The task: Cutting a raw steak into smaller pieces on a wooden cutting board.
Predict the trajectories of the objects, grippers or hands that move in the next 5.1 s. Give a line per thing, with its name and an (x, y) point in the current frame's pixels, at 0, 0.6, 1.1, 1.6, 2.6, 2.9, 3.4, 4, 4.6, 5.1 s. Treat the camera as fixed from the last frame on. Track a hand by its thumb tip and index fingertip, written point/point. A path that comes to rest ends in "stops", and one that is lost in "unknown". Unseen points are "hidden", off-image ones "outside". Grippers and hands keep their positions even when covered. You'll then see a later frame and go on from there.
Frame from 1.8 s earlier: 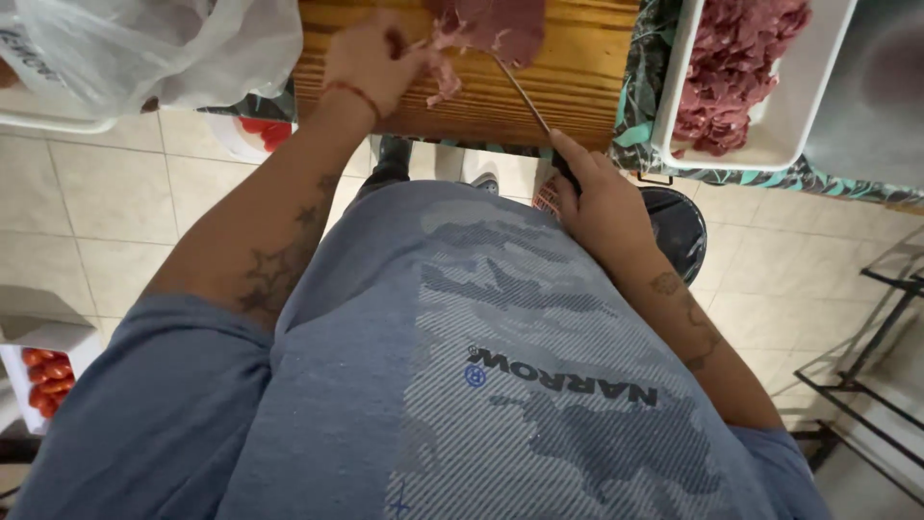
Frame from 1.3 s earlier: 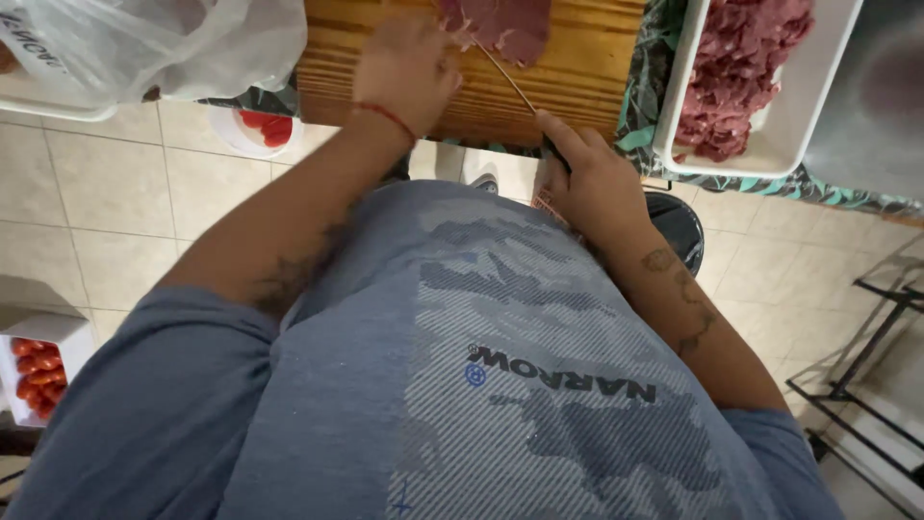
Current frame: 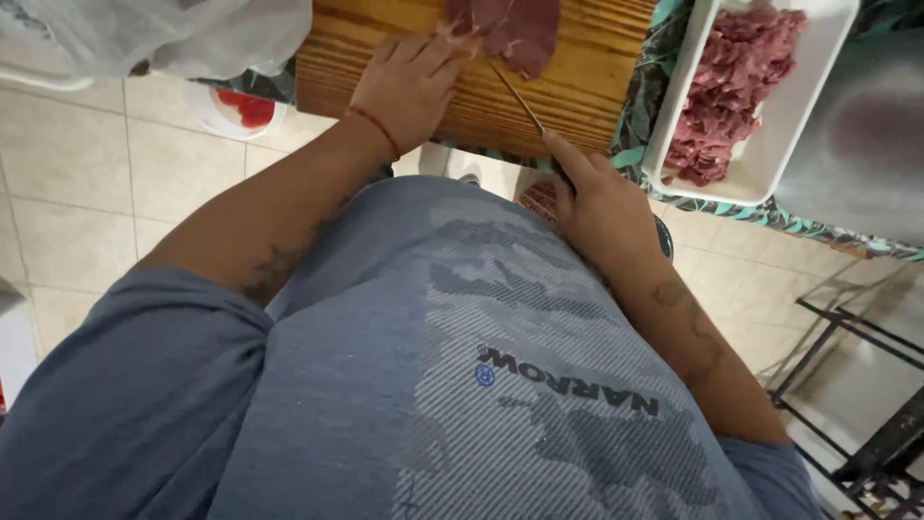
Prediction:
black-handled knife: (536, 121) (541, 97) (514, 87) (521, 103) (490, 130) (478, 121) (462, 130) (458, 127) (471, 135) (481, 118)
pale fatty meat trimmings: (459, 40) (453, 36) (437, 35) (447, 51) (403, 72) (394, 61) (392, 59) (393, 65) (398, 65) (402, 56)
left hand: (451, 93)/(467, 53) (449, 82)/(445, 68) (454, 89)/(450, 43) (450, 90)/(450, 47) (396, 92)/(385, 71) (400, 88)/(385, 69) (388, 89)/(395, 75) (382, 97)/(393, 88) (383, 92)/(381, 80) (400, 84)/(387, 75)
right hand: (556, 183)/(552, 132) (572, 157)/(559, 107) (549, 145)/(526, 96) (558, 156)/(540, 111) (519, 189)/(509, 140) (510, 188)/(499, 134) (493, 186)/(477, 137) (493, 183)/(471, 134) (502, 194)/(489, 144) (505, 178)/(497, 126)

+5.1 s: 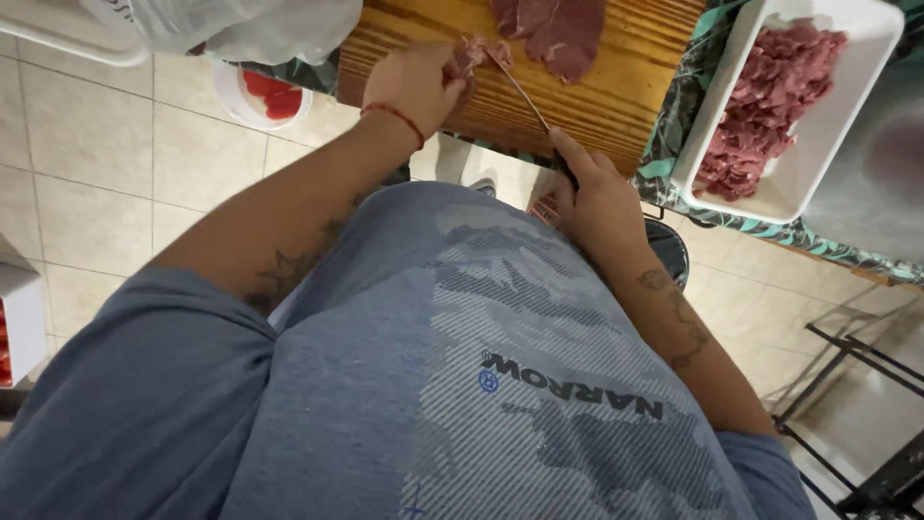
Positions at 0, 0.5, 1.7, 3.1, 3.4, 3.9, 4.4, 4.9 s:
black-handled knife: (541, 121) (535, 120) (509, 115) (545, 139) (570, 155) (616, 161) (582, 141) (576, 151)
pale fatty meat trimmings: (484, 53) (487, 46) (490, 25) stops
small lean meat pieces: (462, 81) (468, 82) (467, 76) (433, 79) (420, 81) (540, 69) (542, 59) (546, 66)
left hand: (461, 82)/(448, 73) (461, 95)/(465, 80) (460, 91)/(463, 76) (432, 72)/(435, 62) (414, 84)/(418, 79) (542, 79)/(538, 67) stops
right hand: (559, 182)/(557, 130) (551, 183)/(552, 131) (533, 177)/(521, 128) (560, 197)/(557, 151) (576, 218)/(583, 172) (603, 224)/(627, 185) (572, 204)/(590, 155) (566, 212)/(582, 167)

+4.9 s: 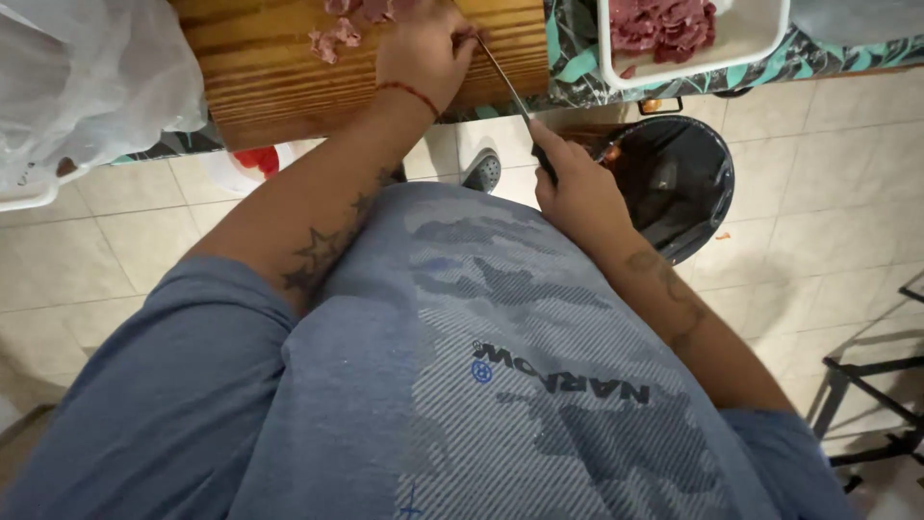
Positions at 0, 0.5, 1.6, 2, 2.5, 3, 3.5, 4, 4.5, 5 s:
black-handled knife: (523, 110) (511, 107) (507, 110) (513, 126) (520, 127) (573, 136) (674, 142) (692, 141) (639, 122) (731, 170)
pale fatty meat trimmings: (335, 40) (335, 40) (335, 40) (335, 40) (335, 40) (335, 40) (335, 40) (335, 40) outside (589, 5)
small lean meat pieces: (471, 36) (473, 25) (478, 33) (483, 32) (483, 32) (545, 13) outside hidden hidden hidden
left hand: (474, 45)/(467, 36) (471, 48)/(466, 41) (467, 54)/(455, 49) (464, 60)/(455, 54) (460, 55)/(451, 50) (466, 45)/(479, 33) outside unknown
right hand: (538, 175)/(535, 123) (526, 174)/(523, 119) (528, 171)/(518, 122) (533, 187)/(527, 137) (537, 185)/(530, 140) (577, 199)/(588, 152) (654, 213)/(686, 168) (667, 207)/(702, 165) (623, 196)/(653, 148) (681, 231)/(726, 197)

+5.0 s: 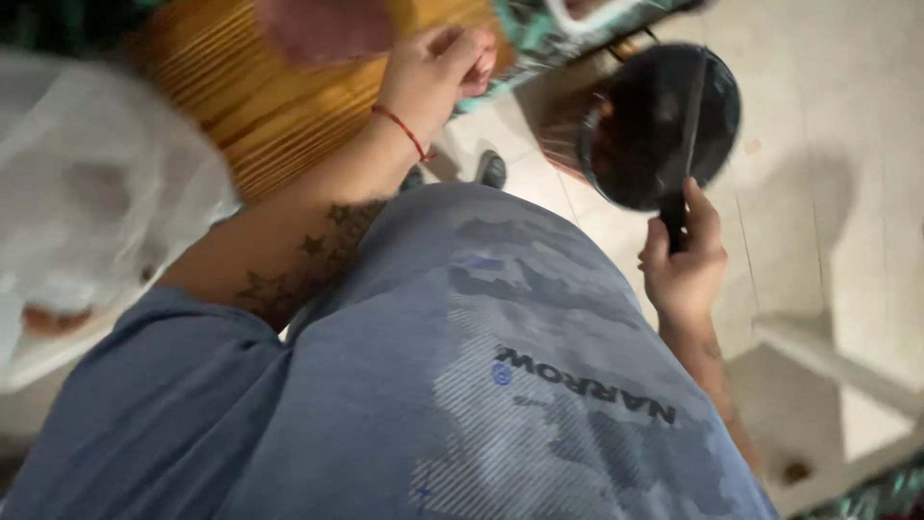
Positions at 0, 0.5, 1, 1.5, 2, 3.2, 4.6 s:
black-handled knife: (689, 156) (742, 174) (727, 177) (560, 163) (408, 72) (382, 55) (381, 47)
raw steak: (326, 23) (326, 23) (326, 23) (307, 38) (293, 35) (293, 53) (293, 53)
left hand: (477, 39)/(485, 49) (665, 45)/(668, 31) (363, 80)/(343, 59) (310, 24)/outside (384, 58)/(361, 10) (372, 63)/(354, 1) (388, 60)/(349, 13)
right hand: (655, 222)/(690, 182) (704, 229)/(744, 192) (697, 234)/(731, 196) (568, 223)/(579, 181) (437, 121)/(417, 71) (425, 104)/(394, 58) (422, 97)/(392, 54)

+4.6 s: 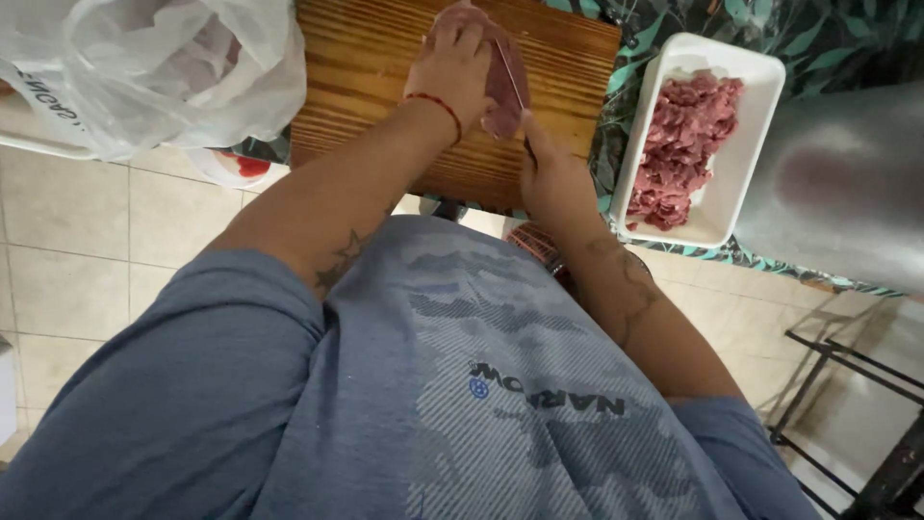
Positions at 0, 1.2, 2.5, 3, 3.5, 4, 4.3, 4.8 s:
black-handled knife: (520, 101) (526, 105) (527, 160) (561, 227) (513, 93) (512, 87) (537, 153) (527, 153)
left hand: (491, 103)/(485, 47) (492, 105)/(486, 39) (502, 106)/(511, 84) (501, 110)/(506, 93) (486, 102)/(481, 51) (491, 92)/(488, 59) (501, 101)/(490, 63) (511, 131)/(518, 112)
right hand: (524, 157)/(526, 113) (531, 166)/(535, 120) (535, 215)/(535, 174) (568, 275)/(573, 235) (521, 148)/(521, 101) (520, 140)/(520, 93) (543, 209)/(545, 165) (532, 208)/(534, 162)

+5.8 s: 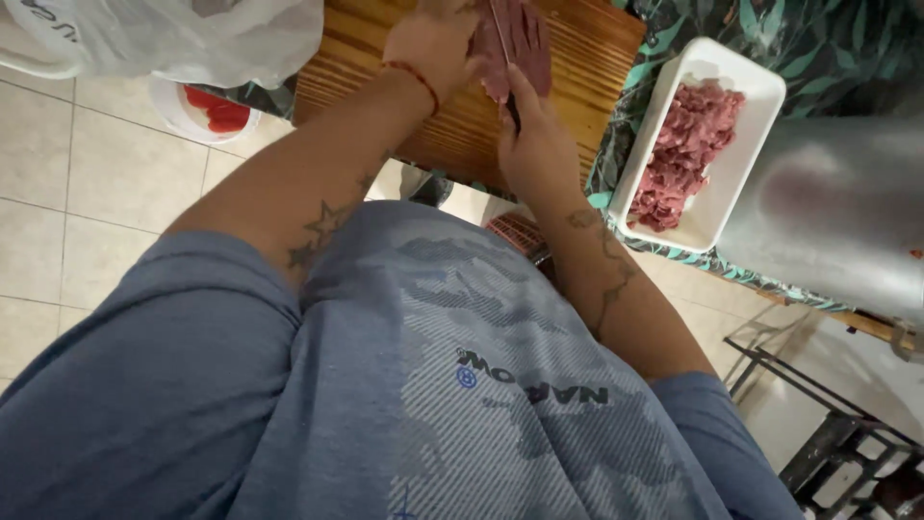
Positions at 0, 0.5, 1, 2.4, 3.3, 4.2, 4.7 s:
black-handled knife: (507, 61) (496, 59) (519, 150) (537, 122) (503, 63) (539, 158) (499, 75)
left hand: (484, 60)/(475, 21) (487, 57)/(482, 41) (494, 64)/(484, 40) (485, 70)/(480, 43) (487, 73)/(481, 54) (487, 75)/(483, 57) (481, 62)/(476, 49)
right hand: (507, 115)/(515, 67) (502, 113)/(508, 62) (520, 208)/(528, 162) (537, 188)/(547, 143) (506, 131)/(511, 77) (535, 219)/(548, 177) (503, 139)/(508, 90)

